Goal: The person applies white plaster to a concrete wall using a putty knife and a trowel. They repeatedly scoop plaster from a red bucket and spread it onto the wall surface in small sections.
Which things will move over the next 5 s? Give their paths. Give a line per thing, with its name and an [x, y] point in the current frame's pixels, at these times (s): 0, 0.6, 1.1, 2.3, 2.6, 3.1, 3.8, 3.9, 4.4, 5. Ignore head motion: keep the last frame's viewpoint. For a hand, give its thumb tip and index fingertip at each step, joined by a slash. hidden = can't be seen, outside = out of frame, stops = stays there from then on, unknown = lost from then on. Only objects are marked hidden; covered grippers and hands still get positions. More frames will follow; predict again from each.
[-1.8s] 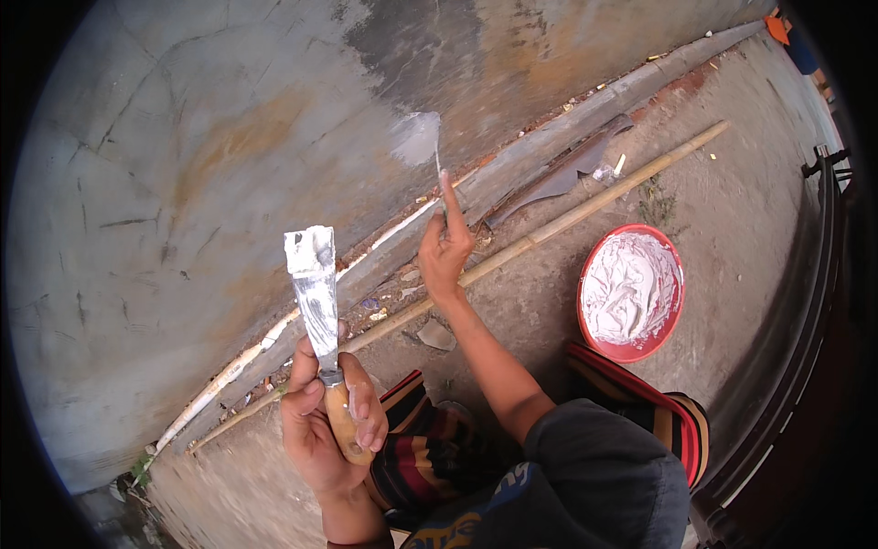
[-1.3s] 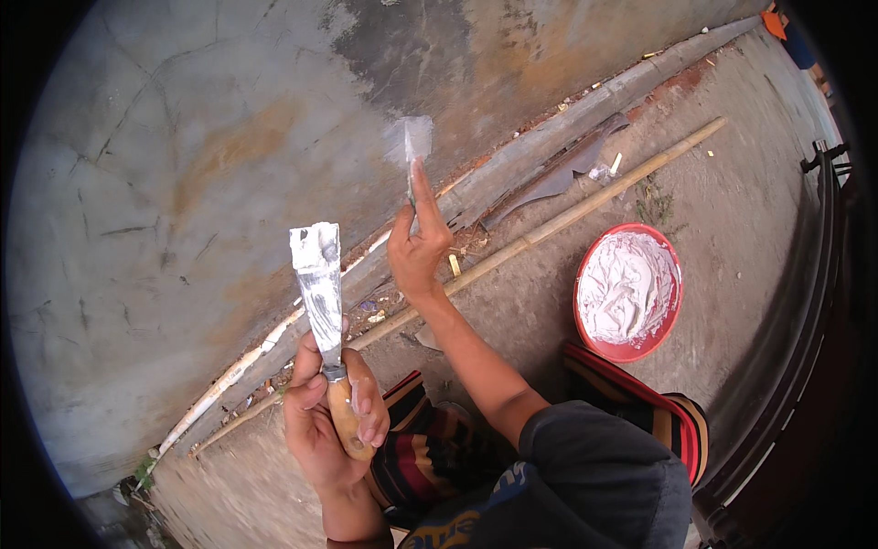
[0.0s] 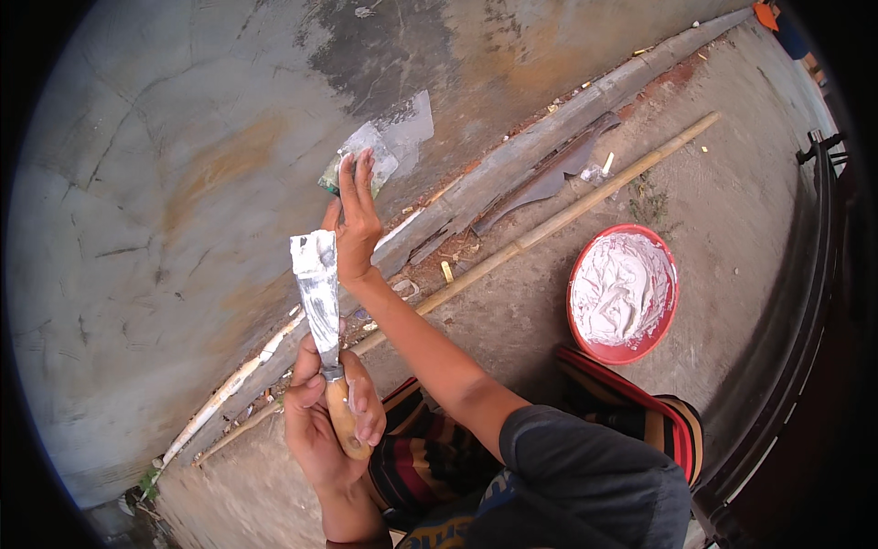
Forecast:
flat rectangular scraper with green edge: [358, 161] [363, 173] [340, 180] [429, 167] [377, 202] [418, 169] [356, 148] [333, 178] [392, 154] [343, 171]
right hand: [342, 200]/[350, 156] [379, 205]/[377, 162] [337, 209]/[338, 167] [403, 200]/[417, 170] [385, 222]/[390, 188] [416, 193]/[425, 166] [336, 188]/[348, 144] [331, 217]/[334, 172] [389, 185]/[399, 148] [335, 217]/[343, 169]

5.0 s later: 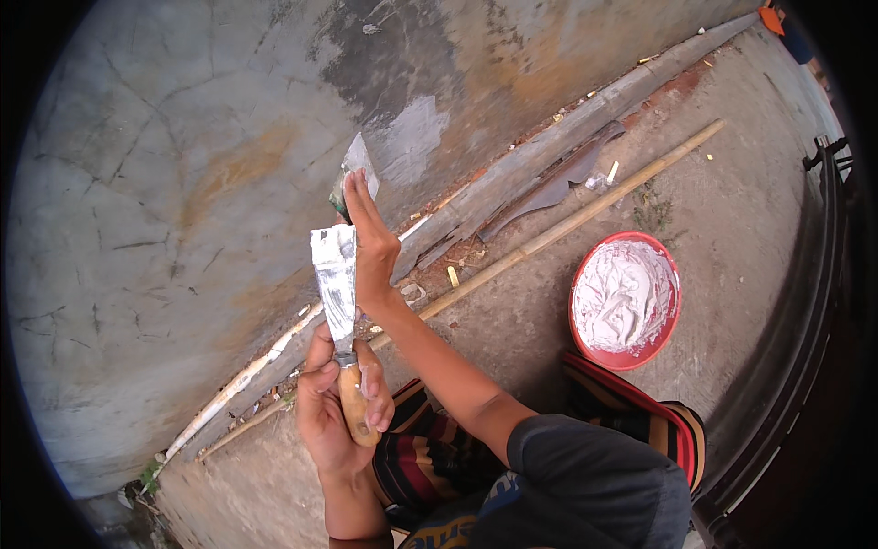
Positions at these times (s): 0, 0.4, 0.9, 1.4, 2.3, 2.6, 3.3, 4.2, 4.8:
wooden-handled putty knife: [342, 335] [336, 341] [338, 338] [340, 336] [359, 300] [382, 293] [411, 303] [402, 302] [400, 290]
flat rectangular scraper with green edge: [354, 176] [379, 158] [384, 191] [394, 146] [460, 177] [456, 170] [473, 189] [480, 194] [482, 194]
right hand: [346, 219]/[354, 174] [369, 198]/[377, 159] [375, 221]/[383, 188] [373, 175]/[388, 139] [477, 159]/[467, 146] [506, 164]/[470, 151] [504, 180]/[477, 174] [510, 199]/[489, 165] [508, 200]/[490, 165]

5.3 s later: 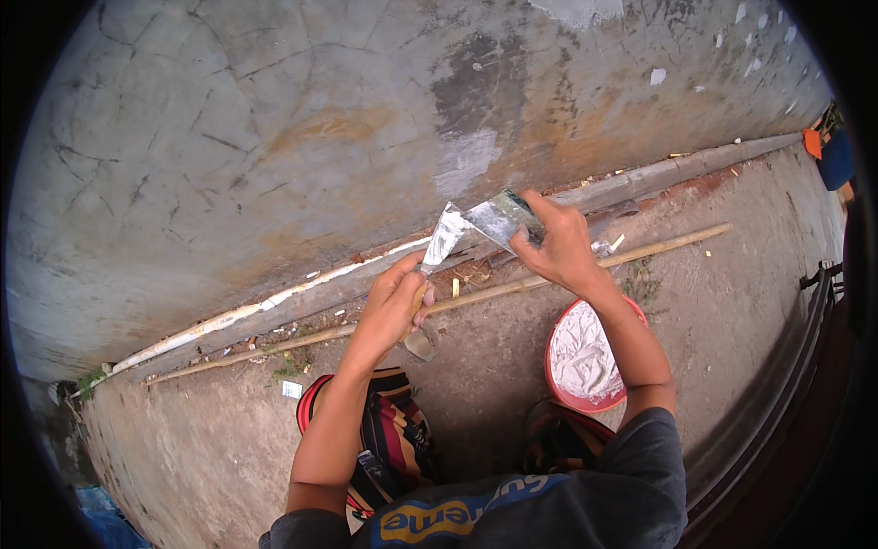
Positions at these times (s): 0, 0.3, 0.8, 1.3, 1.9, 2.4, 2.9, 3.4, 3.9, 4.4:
wooden-handled putty knife: [428, 268] [429, 267] [433, 270] [436, 269] [409, 247] [389, 253] [372, 257] [371, 259] [371, 262] [385, 260]
flat rectangular scraper with green edge: [506, 221] [503, 227] [498, 228] [494, 240] [578, 204] [505, 118] [462, 127] [483, 109] [503, 102] [445, 132]
left hand: [420, 276]/[437, 257] [423, 271]/[440, 255] [428, 273]/[446, 256] [428, 272]/[446, 254] [400, 245]/[414, 237] [379, 255]/[395, 240] [360, 259]/[378, 244] [357, 262]/[376, 247] [359, 265]/[377, 249] [373, 263]/[390, 248]
right hand: [522, 227]/[517, 196] [517, 232]/[515, 205] [518, 237]/[506, 218] [513, 246]/[504, 220] [594, 206]/[590, 194] [499, 150]/[516, 114] [451, 158]/[455, 116] [471, 146]/[474, 103] [505, 136]/[513, 95] [467, 161]/[459, 116]

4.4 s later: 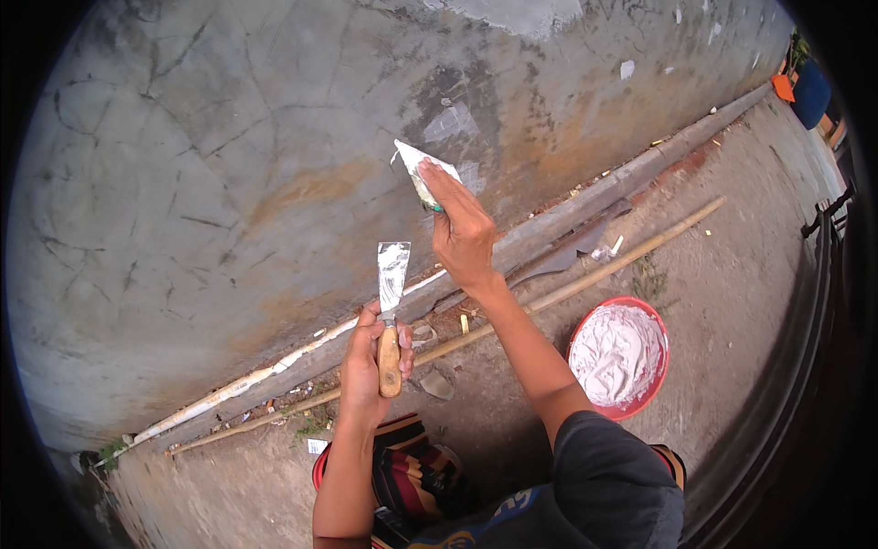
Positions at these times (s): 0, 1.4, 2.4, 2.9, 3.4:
wooden-handled putty knife: [388, 316] [390, 314] [413, 318] [416, 316] [424, 315]
flat rectangular scraper with green edge: [427, 174] [497, 143] [502, 141] [534, 138] [487, 182]
left hand: [376, 320]/[392, 301] [378, 322]/[394, 302] [401, 324]/[420, 301] [404, 322]/[421, 301] [411, 323]/[430, 302]
right hand: [454, 199]/[438, 156] [494, 172]/[477, 138] [506, 164]/[469, 144] [536, 160]/[506, 131] [490, 200]/[466, 178]

